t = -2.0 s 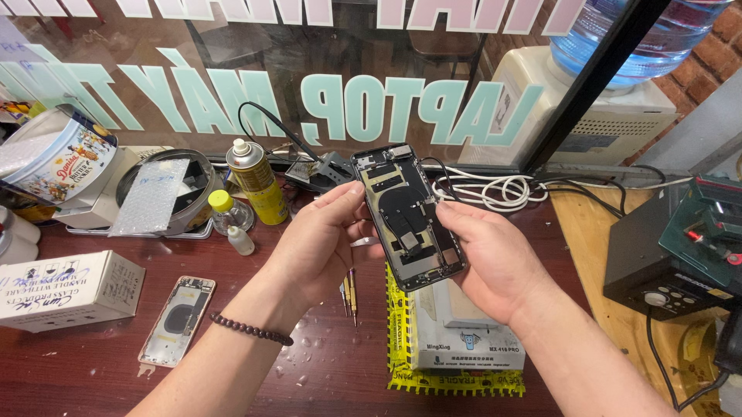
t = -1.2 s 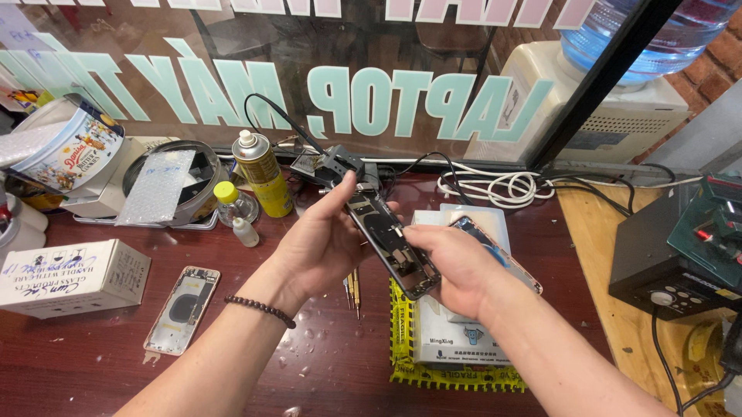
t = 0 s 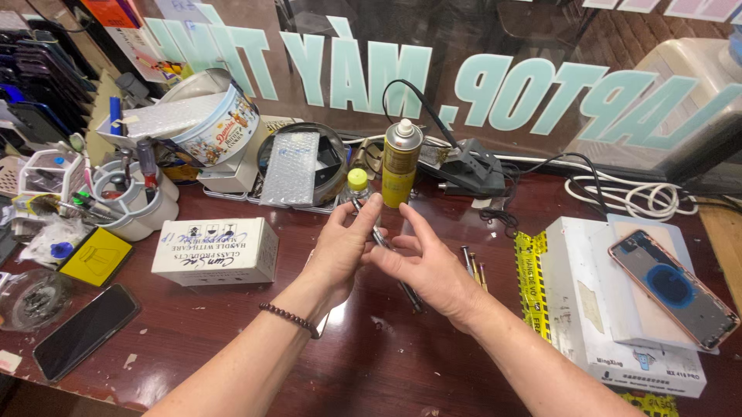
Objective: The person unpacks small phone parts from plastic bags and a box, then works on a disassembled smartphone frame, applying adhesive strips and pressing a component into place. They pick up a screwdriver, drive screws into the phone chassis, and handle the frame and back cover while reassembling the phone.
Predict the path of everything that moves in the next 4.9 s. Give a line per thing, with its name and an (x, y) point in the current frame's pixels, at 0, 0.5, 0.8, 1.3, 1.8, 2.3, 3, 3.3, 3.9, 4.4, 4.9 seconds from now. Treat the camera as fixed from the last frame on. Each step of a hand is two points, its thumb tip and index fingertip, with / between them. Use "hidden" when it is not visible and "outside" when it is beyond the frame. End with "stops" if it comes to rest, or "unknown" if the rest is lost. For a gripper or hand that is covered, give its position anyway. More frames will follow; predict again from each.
black opened phone assembly: (384, 249) (322, 239) (278, 226) (223, 213) (216, 186) (356, 267) (463, 243) (473, 237) (506, 225) (544, 208) (524, 238)
curved metal tweezers: hidden hidden hidden hidden (143, 160) (363, 219) (592, 172) (550, 195) (565, 191) (526, 225) (531, 221)
left hand: (372, 199)/(368, 205) (275, 200)/(310, 210) (165, 197)/(166, 203) (119, 206)/(113, 211) (105, 144)/(107, 143) (344, 193)/(354, 199) (420, 160)/(468, 168) (431, 148)/(490, 171) (453, 143)/(504, 145) (498, 148)/(517, 167) (471, 134)/(501, 174)
right hand: (376, 254)/(401, 208) (308, 271)/(335, 207) (266, 262)/(298, 195) (198, 244)/(247, 188) (193, 223)/(230, 170) (354, 305)/(351, 251) (549, 219)/(546, 214) (529, 234)/(526, 243) (545, 215)/(535, 222) (548, 227)/(537, 235) (547, 229)/(538, 239)

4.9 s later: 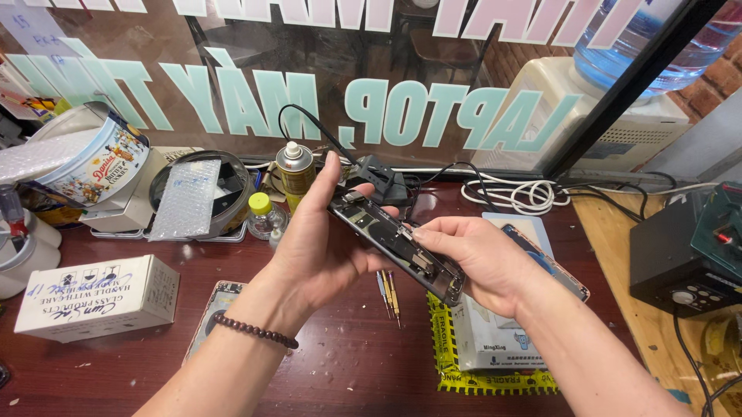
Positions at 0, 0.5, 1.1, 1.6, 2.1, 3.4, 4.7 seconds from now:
black opened phone assembly: (397, 244) (401, 240) (397, 238) (374, 256) (346, 250) (299, 261) (316, 327)
curved metal tweezers: (407, 227) (441, 186) (437, 190) (409, 220) (409, 239) (405, 251) (399, 295)
left hand: (323, 153)/(370, 187) (319, 167)/(370, 193) (319, 167)/(363, 199) (295, 178)/(346, 202) (311, 197)/(349, 220) (303, 225)/(336, 235) (334, 294)/(305, 279)
right hand: (420, 233)/(415, 243) (449, 205)/(447, 178) (443, 206)/(436, 202) (414, 232)/(406, 229) (406, 239)/(402, 239) (394, 267)/(395, 264) (404, 287)/(413, 282)

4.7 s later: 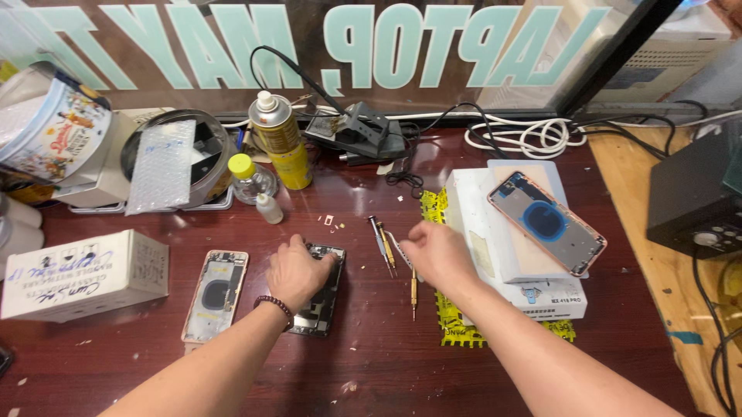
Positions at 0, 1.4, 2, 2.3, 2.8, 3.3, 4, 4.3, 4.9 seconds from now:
rose gold phone back housing with blue ring: (546, 222) (295, 228) (220, 219) (228, 213) (323, 217) (405, 254) (387, 262) (381, 262) (381, 257)
curved metal tweezers: (401, 251) (414, 264) stops
small rose gold SIM tray: (328, 219) hidden (339, 223) (346, 222) (431, 146) (448, 179) (416, 205) (413, 206) (411, 196)
left hand: (333, 255)/(302, 242) (264, 188)/(329, 190) (236, 198)/(286, 191) (256, 193)/(302, 195) (356, 182)/(387, 208) (412, 205)/(435, 230) (403, 215)/(421, 241) (403, 215)/(419, 242) (406, 193)/(424, 231)
right hand: (406, 245)/(415, 239) (371, 199)/(372, 193) (348, 229)/(349, 225) (353, 221)/(356, 220) (437, 147)/(433, 139) (459, 178)/(445, 140) (429, 200)/(402, 157) (423, 199)/(392, 157) (425, 193)/(392, 149)

